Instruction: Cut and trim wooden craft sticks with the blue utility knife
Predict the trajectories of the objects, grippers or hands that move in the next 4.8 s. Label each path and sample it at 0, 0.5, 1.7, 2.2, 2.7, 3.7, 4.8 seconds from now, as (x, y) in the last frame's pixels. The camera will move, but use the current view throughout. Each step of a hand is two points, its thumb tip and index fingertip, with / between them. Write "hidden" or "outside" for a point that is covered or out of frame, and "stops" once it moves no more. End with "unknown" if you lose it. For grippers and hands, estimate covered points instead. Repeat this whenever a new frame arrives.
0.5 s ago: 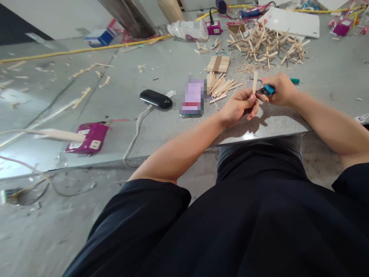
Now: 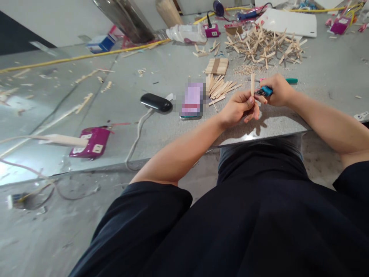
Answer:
left hand: (259, 95)/(263, 105) (259, 95)/(263, 104) (265, 99)/(257, 113) (267, 99)/(259, 114) (266, 95)/(260, 107) (261, 99)/(252, 85) (262, 104)/(258, 75)

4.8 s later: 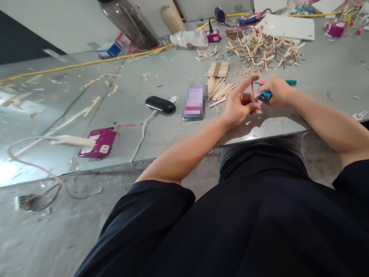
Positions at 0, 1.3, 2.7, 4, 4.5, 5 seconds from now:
left hand: (261, 105)/(258, 77) (257, 96)/(252, 68) (256, 95)/(248, 71) (259, 103)/(255, 76) (264, 109)/(262, 85) (261, 106)/(258, 81)
right hand: (258, 102)/(267, 99) (260, 96)/(267, 96) (253, 91)/(267, 94) (261, 100)/(265, 99) (263, 105)/(266, 105) (257, 103)/(266, 101)

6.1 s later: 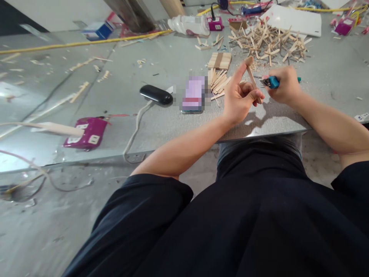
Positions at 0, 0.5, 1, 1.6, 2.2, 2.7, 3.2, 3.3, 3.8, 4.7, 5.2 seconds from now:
blue cutting tool: (272, 82) (269, 86) (270, 88) (270, 88) (271, 91) (272, 93) (272, 95) (271, 97) (270, 94) (270, 85) (271, 87)
wooden craft stick: (252, 78) (254, 80) (254, 80) (254, 80) (257, 85) (259, 87) (258, 90) (259, 92) (259, 89) (253, 79) (254, 78)
left hand: (262, 90)/(246, 53) (263, 91)/(251, 60) (262, 91)/(252, 61) (263, 94)/(255, 63) (263, 98)/(259, 68) (265, 100)/(262, 70) (264, 104)/(261, 75) (265, 104)/(262, 77) (264, 102)/(260, 74) (261, 88)/(249, 60) (261, 88)/(253, 60)
right hand: (262, 84)/(275, 86) (262, 91)/(271, 92) (263, 92)/(268, 94) (263, 94)/(272, 93) (259, 101)/(274, 96) (262, 102)/(277, 98) (266, 105)/(276, 102) (265, 105)/(276, 102) (263, 104)/(275, 100) (258, 90)/(272, 89) (261, 92)/(270, 94)

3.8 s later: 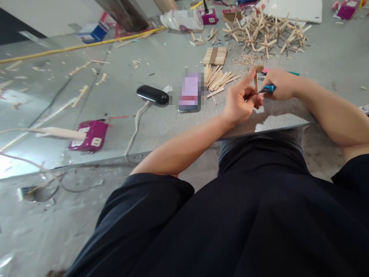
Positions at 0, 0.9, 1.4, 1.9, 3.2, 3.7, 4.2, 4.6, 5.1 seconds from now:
blue cutting tool: (269, 88) (267, 79) (269, 80) (269, 80) (270, 85) (272, 79) (272, 81) (271, 82) (270, 86)
wooden craft stick: (256, 83) (249, 73) (250, 72) (251, 73) (256, 80) (256, 73) (256, 73) (256, 73) (258, 86)
left hand: (262, 97)/(256, 67) (258, 82)/(244, 53) (258, 82)/(248, 52) (260, 84)/(251, 53) (261, 92)/(259, 64) (262, 87)/(251, 55) (262, 87)/(250, 54) (262, 87)/(252, 56) (261, 103)/(263, 73)
right hand: (262, 99)/(273, 95) (255, 85)/(270, 83) (258, 87)/(268, 88) (258, 90)/(267, 90) (261, 93)/(272, 94) (260, 85)/(276, 85) unknown

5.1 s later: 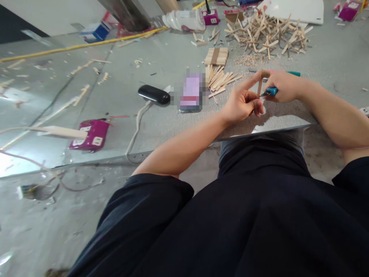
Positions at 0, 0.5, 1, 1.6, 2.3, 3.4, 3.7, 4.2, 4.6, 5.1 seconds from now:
blue cutting tool: (271, 87) (269, 90) (267, 83) (269, 81) (269, 89) (268, 80) (269, 82) (266, 83) (267, 77) (268, 80)
wooden craft stick: (259, 87) (258, 85) (252, 75) (251, 73) (256, 84) (249, 73) (251, 75) (252, 77) (248, 73) (251, 74)
left hand: (262, 103)/(264, 73) (266, 99)/(262, 71) (264, 87)/(253, 57) (264, 84)/(247, 52) (266, 97)/(262, 71) (265, 80)/(245, 50) (264, 86)/(250, 55) (264, 87)/(254, 62) (263, 78)/(248, 53) (264, 83)/(250, 52)

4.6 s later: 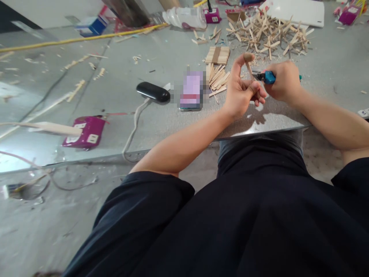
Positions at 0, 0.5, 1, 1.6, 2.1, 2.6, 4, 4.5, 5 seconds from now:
blue cutting tool: (268, 77) (269, 80) (271, 83) (271, 87) (272, 82) (274, 76) (272, 89) hidden hidden
wooden craft stick: (250, 72) (253, 74) (255, 78) (256, 81) (252, 75) (252, 72) (262, 81) (263, 85) (262, 84)
left hand: (265, 78)/(250, 53) (266, 83)/(252, 52) (265, 92)/(258, 61) (265, 95)/(259, 66) (263, 87)/(254, 58) (261, 85)/(251, 50) (262, 97)/(262, 66) (264, 101)/(265, 72) (266, 99)/(262, 73)
right hand: (262, 83)/(268, 85) (263, 89)/(270, 91) (262, 93)/(274, 88) (260, 96)/(273, 92) unknown

